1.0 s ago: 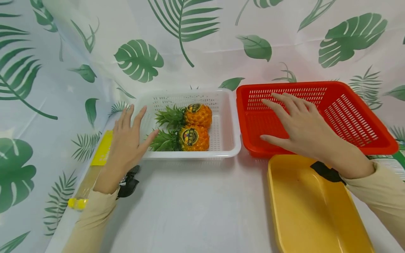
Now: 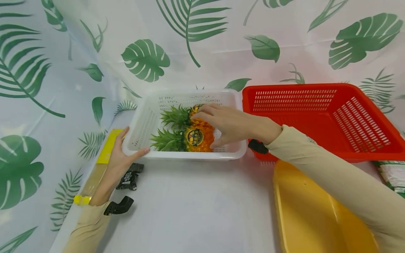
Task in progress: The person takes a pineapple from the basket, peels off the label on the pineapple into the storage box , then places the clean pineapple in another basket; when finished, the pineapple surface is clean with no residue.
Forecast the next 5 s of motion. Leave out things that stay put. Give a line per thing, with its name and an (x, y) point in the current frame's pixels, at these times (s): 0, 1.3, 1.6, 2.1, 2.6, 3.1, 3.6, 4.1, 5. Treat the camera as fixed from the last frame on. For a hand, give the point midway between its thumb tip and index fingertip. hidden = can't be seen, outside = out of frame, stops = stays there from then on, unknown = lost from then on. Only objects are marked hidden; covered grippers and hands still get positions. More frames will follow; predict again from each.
pineapple with green crown: (192, 138) (189, 140) (189, 140) (189, 139) (193, 136) (201, 120) (212, 124) (228, 175) (230, 194)
round black and gold sticker label: (195, 137) (194, 138) (195, 138) (194, 138) (200, 132) (210, 114) (230, 119) (242, 173) (241, 193)
right hand: (208, 134) (203, 140) (203, 141) (203, 142) (208, 137) (218, 119) (237, 123) (248, 176) (247, 197)

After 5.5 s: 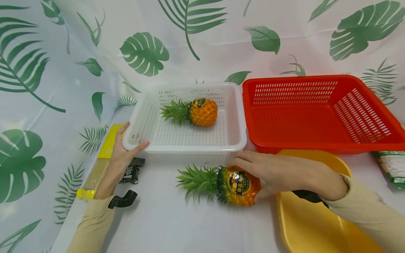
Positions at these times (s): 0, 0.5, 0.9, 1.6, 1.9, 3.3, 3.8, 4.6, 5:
pineapple with green crown: (229, 186) (229, 185) (228, 180) (228, 180) (229, 180) (229, 176) stops
round black and gold sticker label: (239, 183) (239, 182) (239, 178) (238, 176) (239, 176) (237, 173) (236, 173) (238, 172) (268, 183)
left hand: (145, 132) (144, 132) (145, 132) (157, 137) (222, 184) (225, 173) stops
right hand: (245, 184) (243, 183) (243, 179) (241, 178) (242, 178) (241, 175) (238, 176) (244, 176) (278, 179)

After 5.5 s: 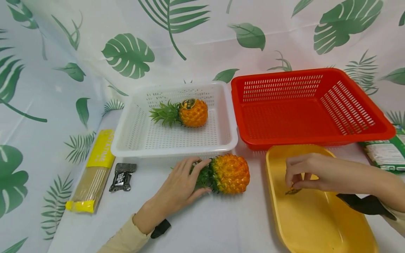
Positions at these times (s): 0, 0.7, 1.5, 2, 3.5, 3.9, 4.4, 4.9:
pineapple with green crown: (223, 174) (223, 174) (223, 174) (222, 175) (222, 179) (222, 180) (222, 181) (237, 185)
round black and gold sticker label: (293, 190) (286, 190) (284, 189) (282, 187) hidden hidden hidden hidden
right hand: (296, 192) (286, 186) (282, 184) (282, 186) (231, 180) (229, 182) (230, 184) (248, 186)

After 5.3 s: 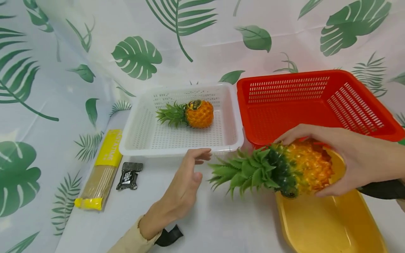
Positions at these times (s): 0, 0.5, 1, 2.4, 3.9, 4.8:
pineapple with green crown: (292, 169) (332, 111) (352, 100) (326, 116) (322, 120) (322, 120)
left hand: (213, 160) (257, 164) (271, 146) (267, 129) (270, 132) (270, 132)
right hand: (303, 168) (340, 116) (353, 103) (333, 122) (336, 122) (327, 118)

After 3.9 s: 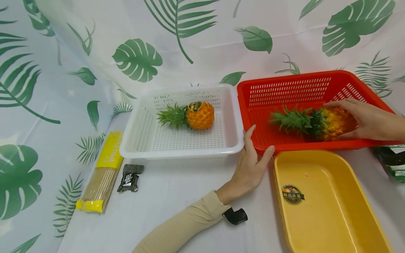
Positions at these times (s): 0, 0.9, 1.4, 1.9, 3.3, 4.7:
left hand: (271, 134) (271, 134) (267, 139) (236, 166) (143, 141) (143, 141)
right hand: (339, 123) (330, 119) (308, 117) (268, 122) (201, 103) (204, 114)

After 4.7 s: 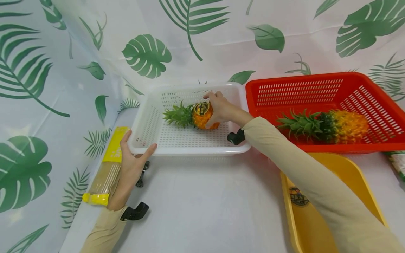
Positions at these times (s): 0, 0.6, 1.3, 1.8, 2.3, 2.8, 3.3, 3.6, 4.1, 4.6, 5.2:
pineapple with green crown: (199, 116) (199, 118) (199, 118) (197, 109) (200, 114) (227, 151) (239, 180) (243, 183) (243, 181) stops
right hand: (211, 112) (210, 117) (210, 117) (210, 109) (216, 116) (241, 152) (252, 181) (253, 184) (253, 182) stops

